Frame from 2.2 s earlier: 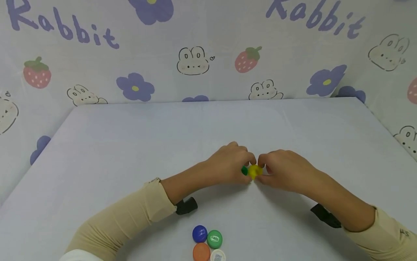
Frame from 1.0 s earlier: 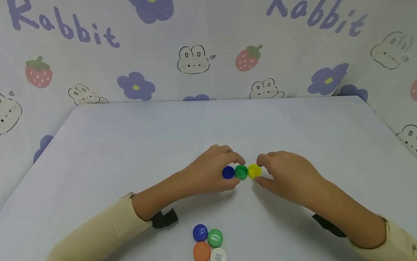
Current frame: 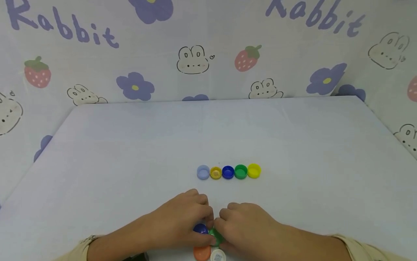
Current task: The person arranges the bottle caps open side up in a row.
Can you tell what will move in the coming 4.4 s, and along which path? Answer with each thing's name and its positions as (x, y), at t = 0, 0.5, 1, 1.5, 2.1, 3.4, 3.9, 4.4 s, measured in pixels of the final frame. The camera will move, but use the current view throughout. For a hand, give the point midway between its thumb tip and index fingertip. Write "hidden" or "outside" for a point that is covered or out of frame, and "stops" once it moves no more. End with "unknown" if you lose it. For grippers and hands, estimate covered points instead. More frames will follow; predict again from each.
light green bottle cap: (215, 236) (216, 236) (215, 235) (213, 229) (213, 224) stops
left hand: (215, 227) (214, 228) (215, 227) (217, 225) (216, 221) (217, 208) (214, 214) (212, 216)
right hand: (223, 228) (224, 228) (224, 227) (222, 225) (221, 220) (221, 216) (224, 217) (226, 217)

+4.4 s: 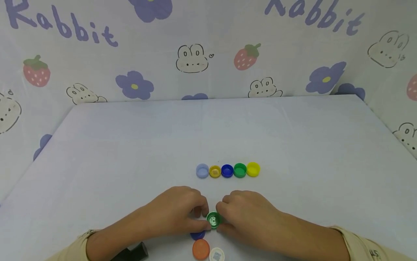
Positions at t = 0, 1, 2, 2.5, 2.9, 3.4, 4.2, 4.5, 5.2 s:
light green bottle cap: (213, 220) (209, 208) (202, 184) stops
left hand: (211, 215) (209, 204) (203, 186) (201, 195) (193, 228) (202, 254) (215, 250) (212, 248) (210, 253)
right hand: (225, 216) (220, 206) (216, 183) (218, 190) (223, 217) (225, 249) (228, 252) (228, 250) (226, 254)

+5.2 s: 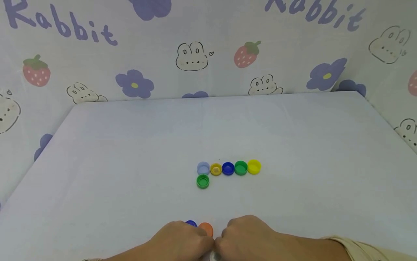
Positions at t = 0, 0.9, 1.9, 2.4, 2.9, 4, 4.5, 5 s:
white bottle cap: hidden hidden (209, 256) (215, 229) (216, 191) (217, 180) stops
left hand: (211, 250) (212, 246) (205, 244) (216, 221) (217, 188) (212, 178) (210, 187) (201, 212)
right hand: (228, 251) (225, 250) (223, 252) (224, 223) (226, 192) (230, 181) (231, 193) (231, 216)

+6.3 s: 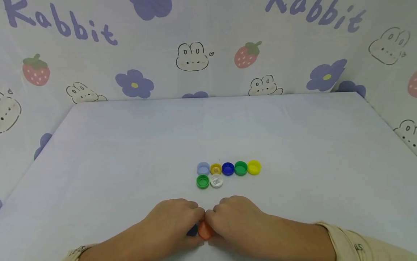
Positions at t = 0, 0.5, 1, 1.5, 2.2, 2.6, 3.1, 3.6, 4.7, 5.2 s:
orange bottle cap: (206, 230) (208, 230) (210, 227) (209, 220) (211, 225) (212, 226) (213, 227) (217, 214) (231, 180) (227, 181)
left hand: (206, 223) (208, 226) (211, 223) (208, 218) (212, 220) (212, 221) (214, 220) (216, 208) (230, 178) (222, 183)
right hand: (217, 223) (219, 224) (222, 222) (219, 216) (215, 213) (218, 219) (221, 219) (225, 209) (236, 182) (238, 182)

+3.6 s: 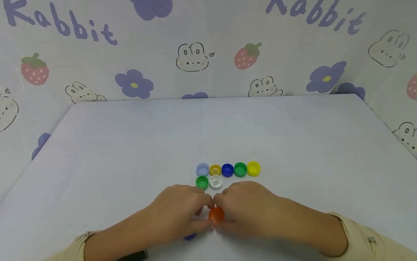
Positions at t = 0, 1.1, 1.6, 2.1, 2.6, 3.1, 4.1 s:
orange bottle cap: (216, 215) (231, 181) stops
left hand: (215, 209) (230, 179) (221, 184) (218, 187) (217, 187) (215, 187) (190, 227)
right hand: (224, 210) (236, 183) (237, 184) (238, 184) (235, 184) (236, 184) (202, 223)

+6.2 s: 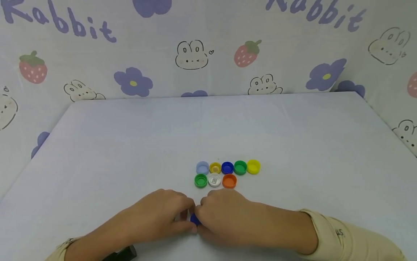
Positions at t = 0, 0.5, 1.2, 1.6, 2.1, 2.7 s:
dark blue bottle cap: (195, 219) (194, 209) (200, 218) (199, 219) (213, 209) (242, 188)
left hand: (200, 215) (200, 208) (199, 204) (201, 213) (213, 204) (238, 186)
right hand: (207, 217) (208, 205) (212, 205) (212, 211) (220, 206) (245, 189)

